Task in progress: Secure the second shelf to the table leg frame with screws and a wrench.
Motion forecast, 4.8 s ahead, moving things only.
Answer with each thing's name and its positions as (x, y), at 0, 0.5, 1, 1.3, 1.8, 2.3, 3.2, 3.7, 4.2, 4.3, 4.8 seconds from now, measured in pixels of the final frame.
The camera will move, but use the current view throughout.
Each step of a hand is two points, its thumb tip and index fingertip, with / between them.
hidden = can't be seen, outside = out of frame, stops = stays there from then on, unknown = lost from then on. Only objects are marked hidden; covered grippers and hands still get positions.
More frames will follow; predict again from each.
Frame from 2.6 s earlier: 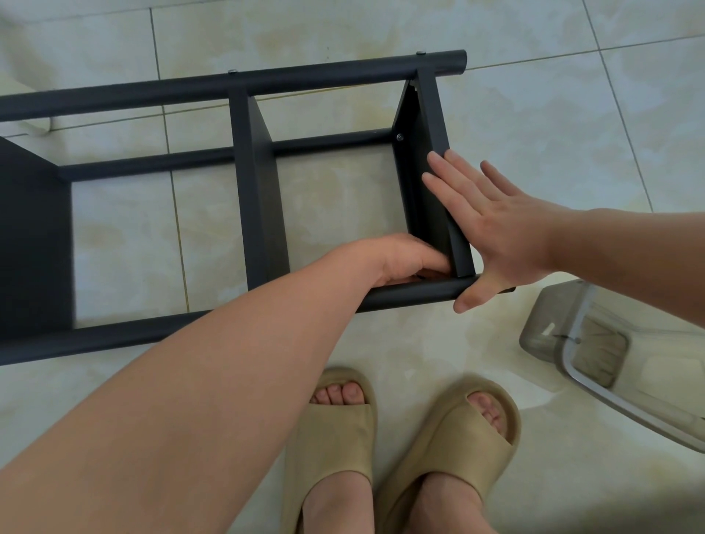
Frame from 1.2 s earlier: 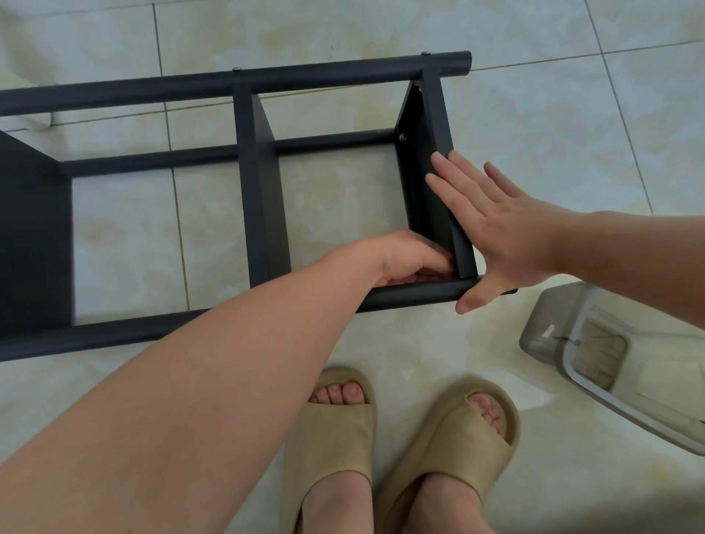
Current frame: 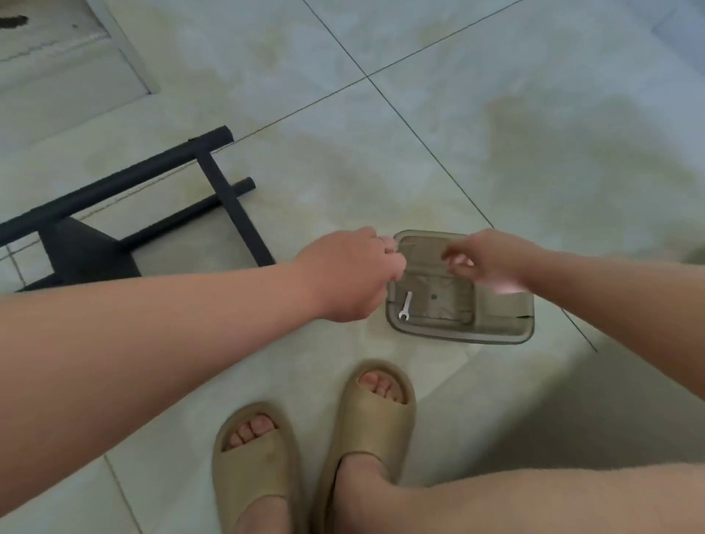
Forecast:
small silver wrench: (407, 306) (407, 306) (424, 255) (440, 211) hidden hidden (149, 215) (230, 276) (256, 293) (257, 287) (246, 270)
left hand: (387, 281)/(397, 268) (390, 320)/(392, 316) (394, 322)/(396, 315) (370, 264)/(369, 256) (250, 317)/(286, 325) unknown
right hand: (450, 264)/(442, 260) (408, 304)/(399, 291) (414, 304)/(419, 300) (448, 228)/(451, 229) unknown

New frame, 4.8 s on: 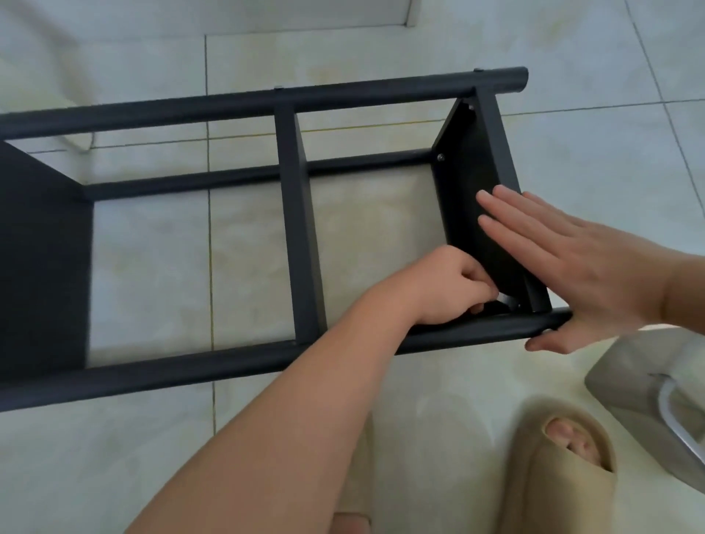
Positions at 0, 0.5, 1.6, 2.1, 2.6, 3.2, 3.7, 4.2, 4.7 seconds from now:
small silver wrench: (504, 298) (512, 331) (509, 298) (516, 306) (516, 299) (514, 292) (511, 290) (510, 287) (513, 300)
left hand: (492, 292)/(491, 305) (502, 320)/(499, 333) (517, 283)/(508, 289) (505, 306)/(509, 305) (514, 294)/(512, 296) (511, 285)/(508, 288) (512, 284)/(510, 288) (503, 282)/(506, 285) (501, 294)/(505, 303)
right hand: (510, 332)/(485, 209) (519, 372)/(497, 236) (517, 361)/(513, 219) stops

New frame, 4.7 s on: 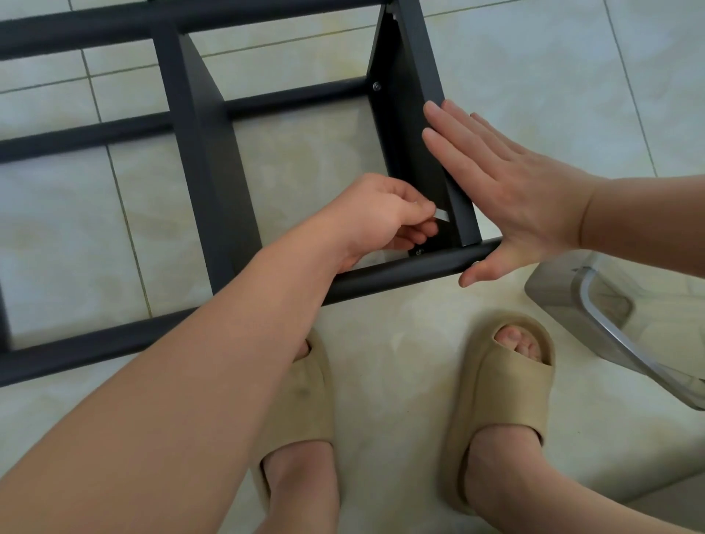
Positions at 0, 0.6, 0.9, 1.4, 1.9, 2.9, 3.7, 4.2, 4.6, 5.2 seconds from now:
small silver wrench: (439, 214) (440, 230) (441, 234) (440, 217) (436, 199) (437, 206) (437, 227) (427, 225) (439, 205) (436, 190)
left hand: (428, 209)/(431, 217) (430, 240)/(429, 246) (440, 244)/(434, 252) (433, 208)/(432, 208) (424, 185)/(430, 190) (426, 196)/(431, 204) (424, 236)/(426, 243) (416, 238)/(421, 231) (434, 201)/(434, 204) (432, 182)/(435, 185)

